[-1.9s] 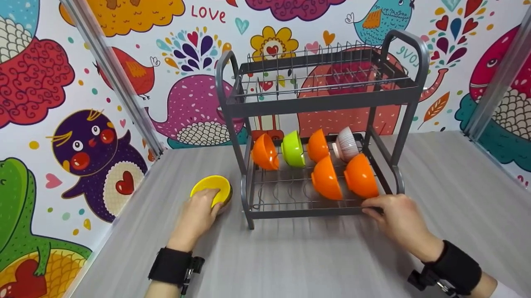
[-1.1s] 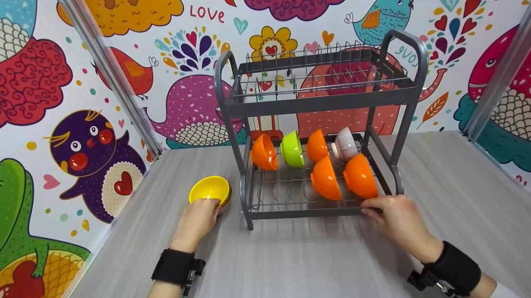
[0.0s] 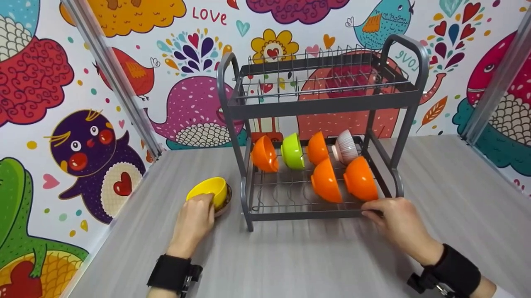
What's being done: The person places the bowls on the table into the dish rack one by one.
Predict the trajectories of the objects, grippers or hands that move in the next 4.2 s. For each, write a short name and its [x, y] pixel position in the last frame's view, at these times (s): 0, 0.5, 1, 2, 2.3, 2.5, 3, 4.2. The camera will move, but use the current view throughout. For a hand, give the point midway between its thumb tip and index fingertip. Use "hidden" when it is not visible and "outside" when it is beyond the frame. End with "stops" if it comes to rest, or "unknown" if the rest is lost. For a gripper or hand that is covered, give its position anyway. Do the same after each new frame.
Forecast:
yellow plastic bowl: [207, 193] [200, 184] [216, 192] [276, 210] [281, 212] [283, 212] [288, 200] [287, 175]
left hand: [212, 205] [204, 201] [219, 215] [277, 237] [281, 238] [283, 238] [250, 203] [242, 202]
right hand: [362, 216] [363, 216] [362, 217] [297, 229] [299, 237] [301, 238] [303, 221] [296, 180]

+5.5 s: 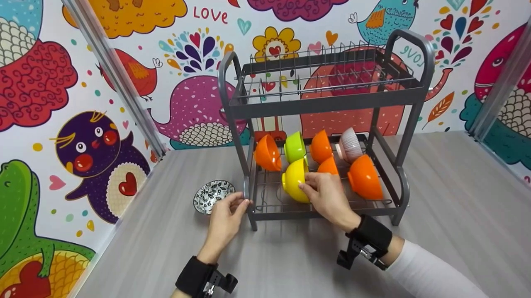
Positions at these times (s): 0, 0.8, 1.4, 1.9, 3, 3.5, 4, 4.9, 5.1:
pink bowl with black-and-white floral interior: [213, 197] [213, 197] [213, 197] [213, 197] [213, 197] [213, 197] [214, 197] [202, 197] [198, 197]
left hand: [248, 202] [248, 203] [249, 204] [249, 203] [220, 200] [223, 213] [222, 220] [208, 219] [201, 219]
right hand: [298, 188] [298, 186] [312, 187] [337, 214] [346, 215] stops

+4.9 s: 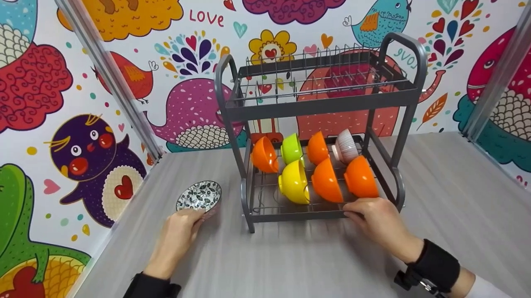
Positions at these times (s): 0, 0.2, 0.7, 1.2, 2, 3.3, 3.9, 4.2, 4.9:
pink bowl with black-and-white floral interior: [199, 199] [195, 199] [209, 207] [250, 219] [271, 221] [270, 195] [266, 174] [266, 177] [266, 184]
left hand: [205, 222] [198, 221] [212, 235] [248, 250] [269, 251] [244, 207] stops
right hand: [344, 217] [344, 217] [341, 217] [301, 229] [288, 245] [287, 205] [277, 182] [276, 182] [271, 189]

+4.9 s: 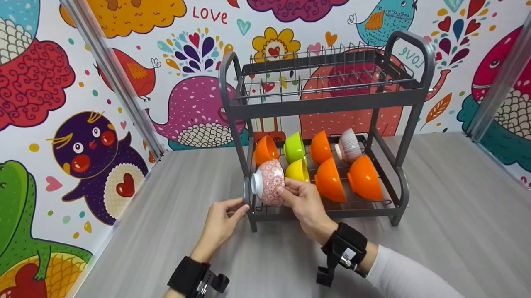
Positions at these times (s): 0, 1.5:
right hand: [275, 188] [261, 194]

